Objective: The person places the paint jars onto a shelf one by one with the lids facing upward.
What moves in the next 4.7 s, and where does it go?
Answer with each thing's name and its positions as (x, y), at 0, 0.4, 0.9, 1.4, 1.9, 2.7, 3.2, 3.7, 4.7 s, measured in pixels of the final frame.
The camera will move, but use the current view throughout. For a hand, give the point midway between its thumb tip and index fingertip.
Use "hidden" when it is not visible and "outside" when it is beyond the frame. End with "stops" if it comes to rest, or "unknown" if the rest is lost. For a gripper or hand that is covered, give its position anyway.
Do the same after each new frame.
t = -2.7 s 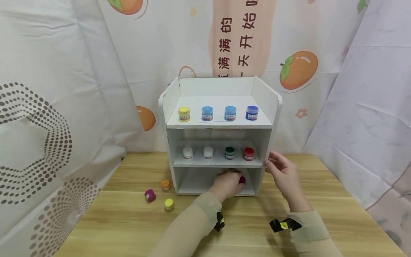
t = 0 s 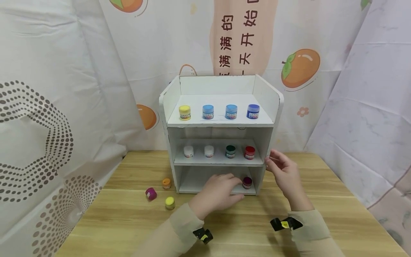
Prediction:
left hand: (247, 192) (232, 190) (211, 188) (195, 185) (182, 187) (176, 197) (174, 205) stops

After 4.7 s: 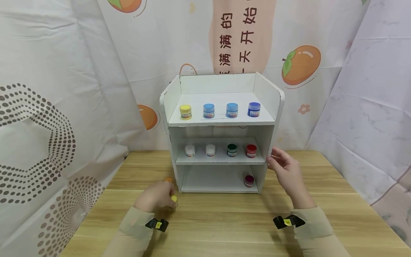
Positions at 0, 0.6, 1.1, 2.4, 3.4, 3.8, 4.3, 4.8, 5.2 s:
yellow paint jar: (173, 200) (174, 198) (177, 193) (207, 187) (226, 177) (230, 178) (233, 179) stops
left hand: (177, 204) (178, 203) (181, 197) (214, 188) (232, 180) (234, 182) (236, 183) stops

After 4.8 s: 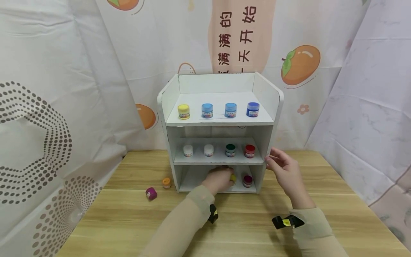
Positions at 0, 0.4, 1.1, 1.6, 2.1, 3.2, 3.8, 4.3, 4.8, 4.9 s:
left hand: (236, 183) (238, 183) (238, 180) (238, 185) (226, 180) (182, 165) (164, 172) (159, 178) (156, 185) (156, 186)

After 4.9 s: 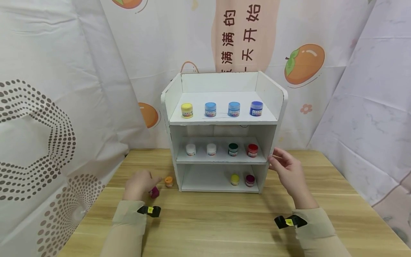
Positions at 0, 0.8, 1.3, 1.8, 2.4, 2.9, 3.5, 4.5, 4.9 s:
magenta paint jar: (154, 192) (155, 193) (156, 192) (154, 183) (152, 178) (153, 182) (154, 187) stops
left hand: (159, 184) (157, 194) (158, 192) (157, 183) (156, 181) (157, 189) (158, 177) (157, 184) (156, 186)

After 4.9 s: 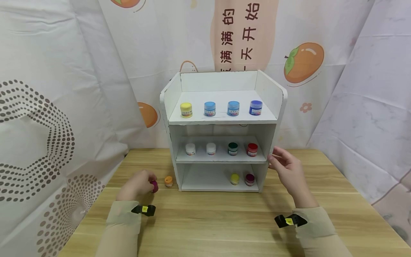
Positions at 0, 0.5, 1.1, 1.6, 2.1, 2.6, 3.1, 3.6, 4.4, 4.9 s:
magenta paint jar: (154, 186) (154, 187) (154, 187) (154, 188) (153, 188) (154, 187) (154, 187) (153, 183) (157, 176) (174, 178)
left hand: (156, 186) (156, 189) (155, 188) (156, 189) (157, 184) (157, 189) (158, 190) (157, 188) (162, 178) (178, 183)

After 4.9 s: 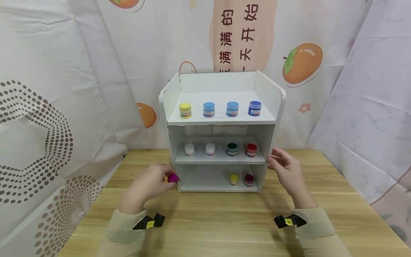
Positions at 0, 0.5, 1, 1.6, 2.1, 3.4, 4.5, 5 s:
magenta paint jar: (173, 179) (193, 179) (208, 182) (211, 179) stops
left hand: (177, 184) (197, 182) (212, 184) (216, 182) (217, 183) (217, 182) (206, 185) (189, 179)

